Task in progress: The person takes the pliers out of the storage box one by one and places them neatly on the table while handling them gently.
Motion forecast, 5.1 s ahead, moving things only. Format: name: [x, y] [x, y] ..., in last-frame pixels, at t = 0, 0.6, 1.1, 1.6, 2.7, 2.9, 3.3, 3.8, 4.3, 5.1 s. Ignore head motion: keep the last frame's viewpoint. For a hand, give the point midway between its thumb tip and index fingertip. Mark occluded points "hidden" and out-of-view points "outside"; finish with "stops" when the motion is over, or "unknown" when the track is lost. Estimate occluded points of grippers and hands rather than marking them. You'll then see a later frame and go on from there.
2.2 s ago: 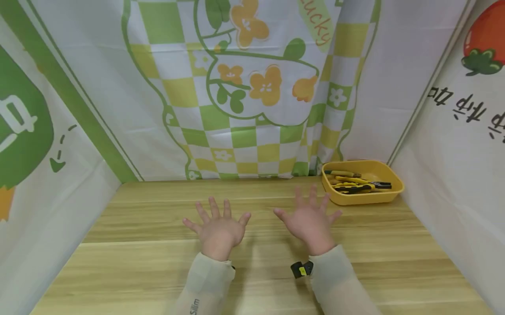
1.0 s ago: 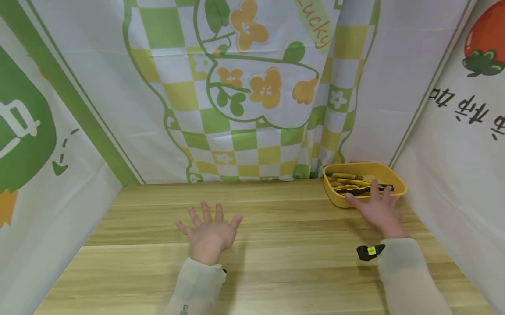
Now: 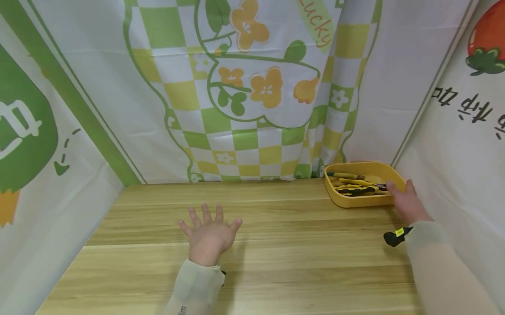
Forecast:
yellow plastic storage box: [366, 185] hidden hidden [360, 191] [346, 198] [342, 202] [339, 202] [326, 208] [313, 216] [295, 230]
left hand: [223, 210] [224, 212] [223, 215] [223, 216] [218, 215] [218, 215] [217, 213] [212, 211] [210, 212] unknown

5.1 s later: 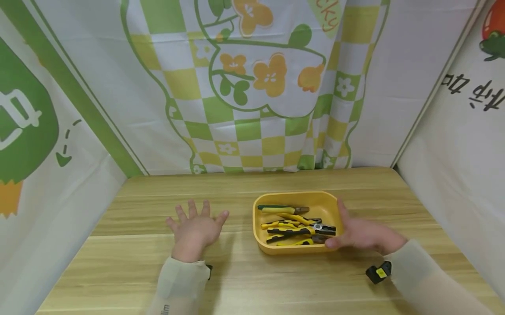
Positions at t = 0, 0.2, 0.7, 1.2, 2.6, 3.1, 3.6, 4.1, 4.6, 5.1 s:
green and yellow pliers: [286, 209] [286, 209] [286, 209] [286, 209] [285, 211] [286, 212] [289, 208] [284, 200] [281, 190] [254, 180]

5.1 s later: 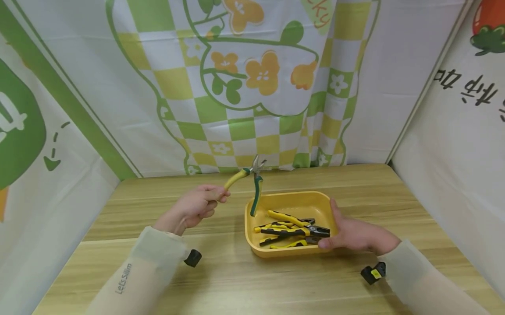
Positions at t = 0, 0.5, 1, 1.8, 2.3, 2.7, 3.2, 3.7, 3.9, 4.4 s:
green and yellow pliers: [249, 180] [221, 194] [215, 211] [213, 215] [216, 217] [215, 216] [216, 214] [211, 211] [205, 211] [177, 216]
left hand: [222, 192] [198, 204] [190, 216] [185, 230] [204, 216] [219, 216] [219, 222] [206, 221] [200, 222] [171, 225]

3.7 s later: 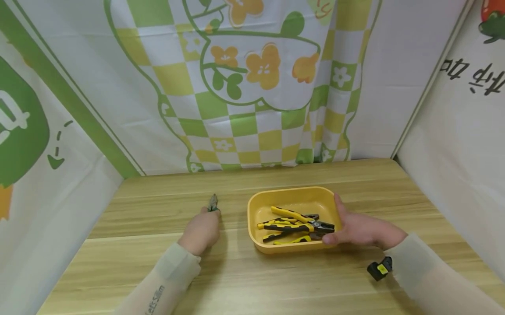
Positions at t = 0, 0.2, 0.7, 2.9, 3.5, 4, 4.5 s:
green and yellow pliers: [213, 207] [207, 208] [179, 213] hidden hidden hidden [101, 238]
left hand: [209, 218] [203, 219] [174, 222] unknown

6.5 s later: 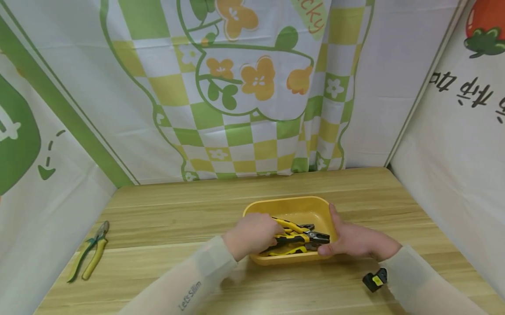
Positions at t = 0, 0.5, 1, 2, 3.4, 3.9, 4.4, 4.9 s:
black and yellow pliers: [294, 234] [294, 234] [295, 233] [279, 203] [198, 215] [171, 227] [172, 228] [165, 230]
left hand: [271, 238] [267, 237] [266, 233] [260, 217] [188, 221] [165, 227] [167, 231] [160, 244]

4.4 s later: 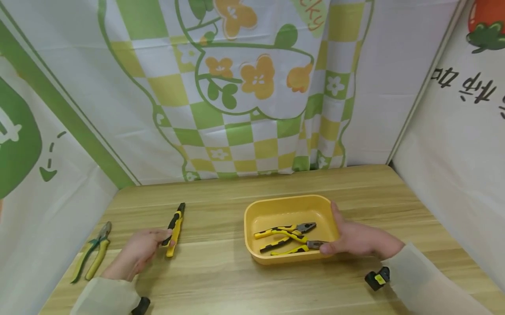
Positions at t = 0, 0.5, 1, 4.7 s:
left hand: [168, 231] [162, 244] [166, 239] unknown

